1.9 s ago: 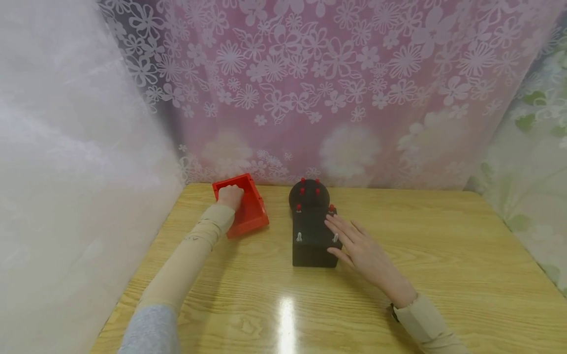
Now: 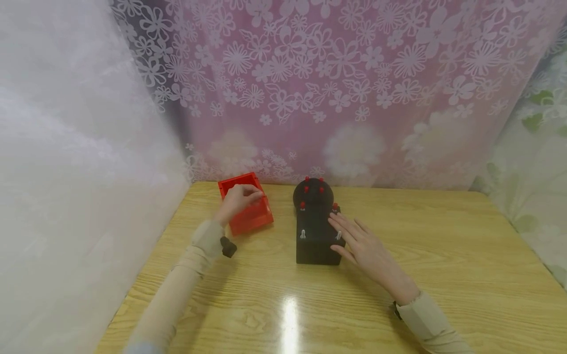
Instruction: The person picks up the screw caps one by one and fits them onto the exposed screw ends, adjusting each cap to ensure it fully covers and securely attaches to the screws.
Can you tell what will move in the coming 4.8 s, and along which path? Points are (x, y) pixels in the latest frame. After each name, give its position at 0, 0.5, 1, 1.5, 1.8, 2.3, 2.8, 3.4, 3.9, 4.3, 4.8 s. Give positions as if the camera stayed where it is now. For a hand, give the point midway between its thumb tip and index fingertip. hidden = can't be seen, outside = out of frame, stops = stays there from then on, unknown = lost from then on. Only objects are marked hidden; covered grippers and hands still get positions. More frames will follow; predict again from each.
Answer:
small red screw cap: (263, 196) (273, 200) (280, 203) (290, 211) (294, 216) (299, 224) (301, 228) stops
left hand: (270, 195) (280, 198) (286, 200) (295, 207) (300, 213) (305, 221) (308, 226) stops

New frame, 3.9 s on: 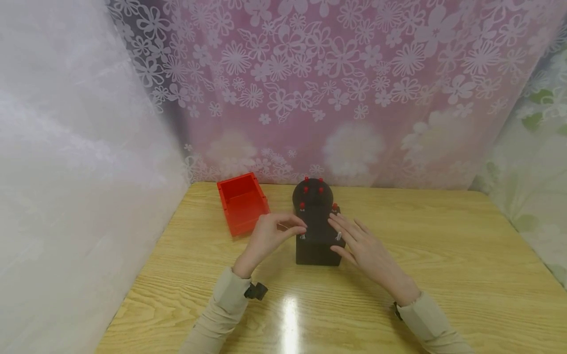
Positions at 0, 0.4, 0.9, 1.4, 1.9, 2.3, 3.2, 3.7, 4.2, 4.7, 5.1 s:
left hand: (312, 229) (312, 231) (311, 228) (299, 213) (279, 201) (263, 182) (248, 189) (247, 198) (246, 200) stops

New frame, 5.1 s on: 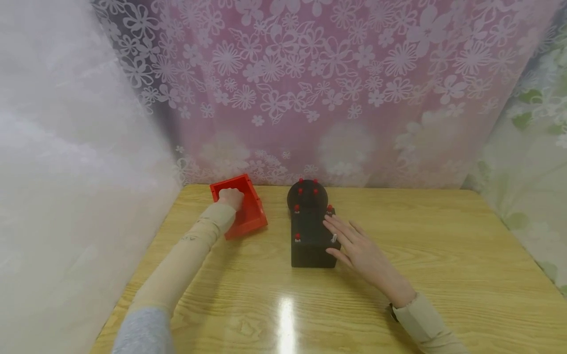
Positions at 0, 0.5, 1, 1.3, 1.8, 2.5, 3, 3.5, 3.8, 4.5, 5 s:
small red screw cap: hidden hidden hidden hidden hidden (257, 207) (268, 212) (283, 209) (295, 205) (315, 209) (328, 216)
left hand: (242, 206) (244, 207) (245, 208) (249, 209) (253, 205) (264, 206) (274, 208) (289, 205) (300, 204) (322, 208) (334, 216)

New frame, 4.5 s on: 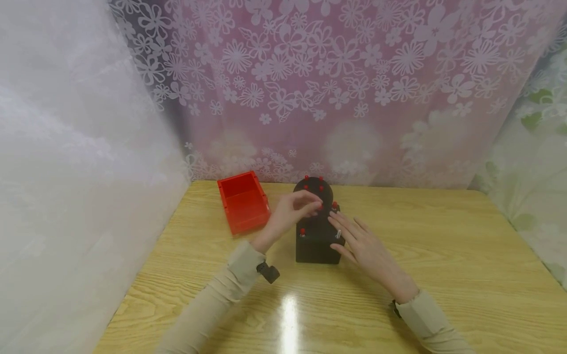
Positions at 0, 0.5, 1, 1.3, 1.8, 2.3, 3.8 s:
small red screw cap: (320, 206) (333, 213) (340, 225) (337, 234) (338, 235) (341, 228) hidden
left hand: (327, 205) (339, 213) (348, 223) (347, 231) (348, 232) (351, 225) unknown

